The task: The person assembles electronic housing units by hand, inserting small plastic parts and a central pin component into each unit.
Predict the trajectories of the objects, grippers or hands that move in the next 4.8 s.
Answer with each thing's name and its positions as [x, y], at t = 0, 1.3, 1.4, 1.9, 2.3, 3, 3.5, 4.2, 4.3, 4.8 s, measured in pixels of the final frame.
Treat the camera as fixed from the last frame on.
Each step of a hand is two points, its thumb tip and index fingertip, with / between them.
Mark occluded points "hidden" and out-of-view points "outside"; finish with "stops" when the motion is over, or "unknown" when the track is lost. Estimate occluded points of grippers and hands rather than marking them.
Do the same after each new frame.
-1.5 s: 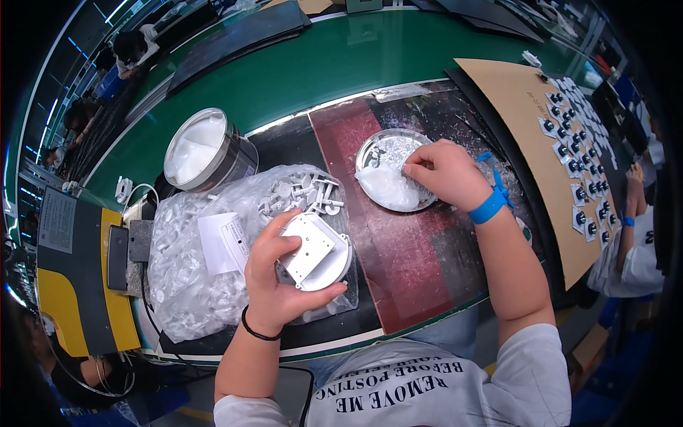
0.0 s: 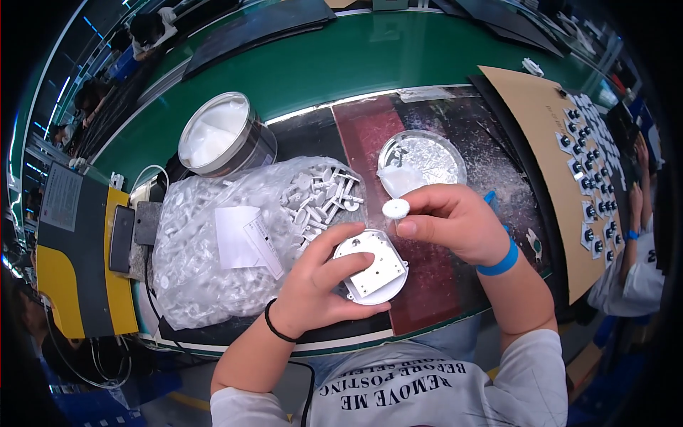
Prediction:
round white housing with square plate: [371, 268] [375, 272] [375, 271] [372, 268] [373, 262] [352, 240] [355, 242] [366, 257] [370, 261] [379, 274]
white plastic pin with disc head: [396, 210] [380, 223] [381, 221] [370, 263] [414, 278] [398, 265] [421, 207] [402, 198] [400, 200] [383, 218]
left hand: [380, 305]/[371, 257] [385, 307]/[381, 261] [385, 306]/[381, 260] [385, 302]/[379, 255] [384, 298]/[379, 247] [366, 276]/[349, 226] [366, 276]/[352, 226] [377, 293]/[369, 245] [380, 296]/[374, 251] [387, 308]/[387, 263]
right hand: [400, 231]/[385, 217] [379, 235]/[364, 225] [379, 235]/[364, 225] [380, 246]/[368, 230] [376, 237]/[364, 226] [405, 267]/[406, 253] [430, 219]/[434, 203] [413, 207]/[409, 196] [410, 209]/[403, 202] [388, 228]/[376, 226]

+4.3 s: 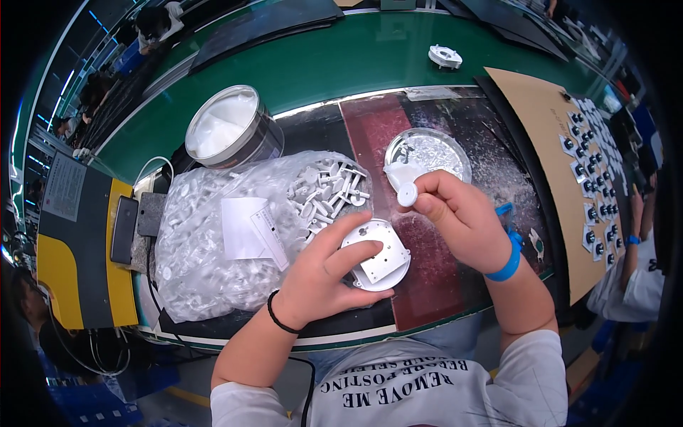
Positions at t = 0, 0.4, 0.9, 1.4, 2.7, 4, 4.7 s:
round white housing with square plate: [376, 255] [384, 268] [385, 268] [377, 255] [383, 61] stops
white plastic pin with disc head: [408, 194] [390, 212] [387, 222] [366, 227] [381, 46] stops
round white plastic housing: [445, 58] [445, 58] [445, 58] [445, 58] [345, 64] [399, 289] [395, 281]
square white plate with black component: hidden hidden hidden hidden hidden [587, 233] [480, 252]
left hand: [385, 291]/[380, 245] [391, 303]/[393, 257] [391, 303]/[390, 258] [388, 295]/[357, 243] [366, 251]/[365, 220] [375, 305]/[385, 267] [389, 301]/[387, 242]
right hand: [417, 204]/[410, 197] [395, 222]/[383, 220] [389, 234]/[380, 221] [412, 218]/[403, 197] [361, 98]/[357, 85] [566, 247]/[580, 233] [499, 249]/[497, 215]

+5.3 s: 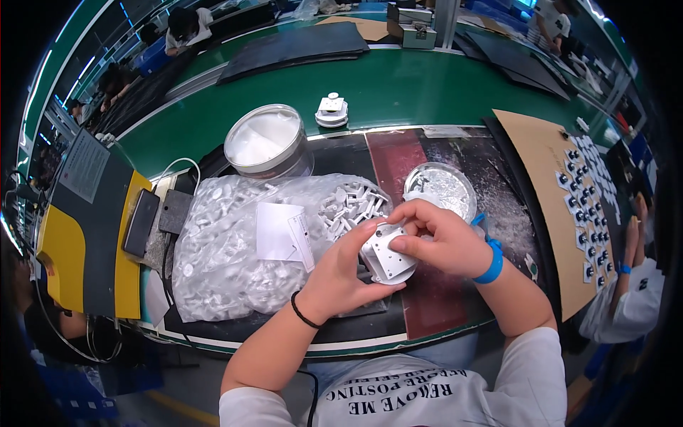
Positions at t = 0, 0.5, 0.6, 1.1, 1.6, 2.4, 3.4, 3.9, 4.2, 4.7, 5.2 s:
round white plastic housing: [388, 255] [393, 258] [395, 258] [398, 259] [347, 226] [370, 235] [379, 238] [382, 240] [384, 241] stops
square white plate with black component: [391, 251] [398, 261] [399, 262] [400, 268] [326, 221] [359, 232] [365, 239] [369, 241] [372, 242] stops
left hand: [397, 289]/[376, 223] [399, 298]/[395, 233] [401, 299]/[396, 234] [401, 300]/[403, 245] [366, 281]/[323, 221] [377, 281]/[352, 231] [379, 285]/[361, 235] [382, 285]/[364, 237] [383, 286]/[367, 238] unknown
right hand: [396, 246]/[389, 224] [404, 262]/[402, 239] [403, 259]/[401, 236] [403, 263]/[401, 237] [397, 245]/[396, 233] [441, 211]/[441, 199] [451, 207]/[451, 204] [453, 203]/[451, 199] stops

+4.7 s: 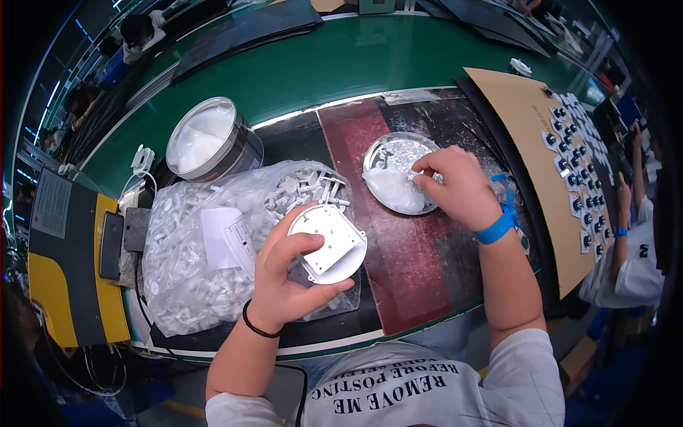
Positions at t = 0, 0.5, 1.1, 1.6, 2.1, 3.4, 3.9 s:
round white plastic housing: [328, 245] [330, 247] [330, 247] [330, 247] [332, 249] [337, 252] [362, 265]
square white plate with black component: [327, 240] [329, 241] [329, 241] [329, 242] [331, 244] [338, 248] [364, 262]
white plastic pin with disc head: [412, 175] [413, 174] [411, 176] [411, 176] [428, 163] [406, 178] [375, 215]
right hand: [421, 178]/[418, 172] [422, 176]/[421, 169] [420, 181]/[419, 173] [420, 181]/[416, 175] [439, 166]/[437, 159] [414, 192]/[397, 183] [380, 229]/[363, 211]

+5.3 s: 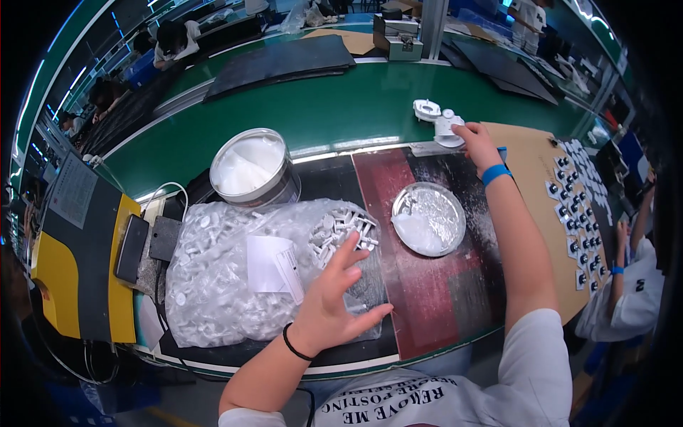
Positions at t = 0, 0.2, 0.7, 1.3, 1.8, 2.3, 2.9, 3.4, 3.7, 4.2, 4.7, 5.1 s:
round white plastic housing: [449, 131] [450, 128] [439, 128] [415, 126] stops
square white plate with black component: [448, 124] [450, 121] [439, 120] [415, 119] stops
white plastic pin with disc head: [448, 113] [451, 113] [440, 112] [416, 111] stops
round white plastic housing: [427, 110] [427, 110] [404, 112] [415, 264] [409, 336] [401, 317] [409, 309] [382, 287] [371, 280] [365, 275] [328, 256] [336, 255]
square white plate with black component: hidden hidden hidden hidden [600, 288] [583, 279] [525, 303] [383, 299] [364, 287] [367, 273] [328, 260] [339, 257]
left hand: [386, 308]/[361, 265] [382, 305]/[367, 261] [379, 303]/[381, 265] [390, 325]/[391, 296] [398, 369]/[402, 338] [394, 353]/[394, 315] [399, 340]/[385, 281] [392, 311]/[364, 257] [385, 306]/[364, 261] [382, 306]/[370, 271] [350, 288]/[310, 248] [356, 286]/[321, 246]
right hand: [452, 126]/[463, 127] [452, 117]/[456, 125] [414, 119]/[417, 106] [424, 245]/[385, 233] [454, 341]/[432, 302] [565, 285]/[575, 275] [508, 302]/[515, 276] [391, 268]/[384, 253] [381, 269]/[385, 257] [392, 270]/[396, 255] [343, 299]/[332, 285] [350, 290]/[344, 275]

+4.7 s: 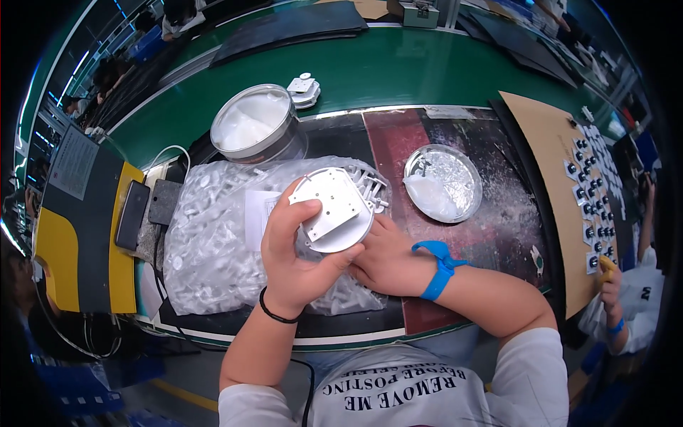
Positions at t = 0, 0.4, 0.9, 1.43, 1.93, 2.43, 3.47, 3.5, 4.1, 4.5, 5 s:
round white plastic housing: [332, 210] [340, 210] [335, 209] [339, 213] [338, 213] [340, 214] [351, 220] [355, 225] [399, 257] [400, 257] [393, 251]
square white plate with black component: [327, 203] [340, 200] [336, 199] [355, 199] [370, 196] [373, 197] [383, 204] [385, 209] [416, 246] [416, 246] [410, 241]
white plastic pin with disc head: hidden hidden hidden [440, 186] [446, 186] [446, 189] [448, 182] [445, 183] [413, 203] [414, 201] [391, 220]
left hand: [356, 250]/[312, 203] [363, 248]/[325, 201] [362, 248]/[322, 199] [360, 248]/[325, 204] [358, 252]/[324, 205] [359, 253]/[327, 205] [365, 260]/[338, 214] [368, 263]/[343, 216] [403, 294]/[402, 248] [404, 294]/[404, 248] [399, 290]/[395, 243]
right hand: [349, 264]/[338, 248] [357, 255]/[351, 238] [383, 244]/[381, 228] [443, 194]/[446, 182] [453, 185]/[456, 181] [449, 190]/[452, 186] [451, 186]/[447, 187] [450, 185]/[443, 185] [412, 219]/[395, 203] [414, 215]/[396, 204] [411, 232]/[402, 199]

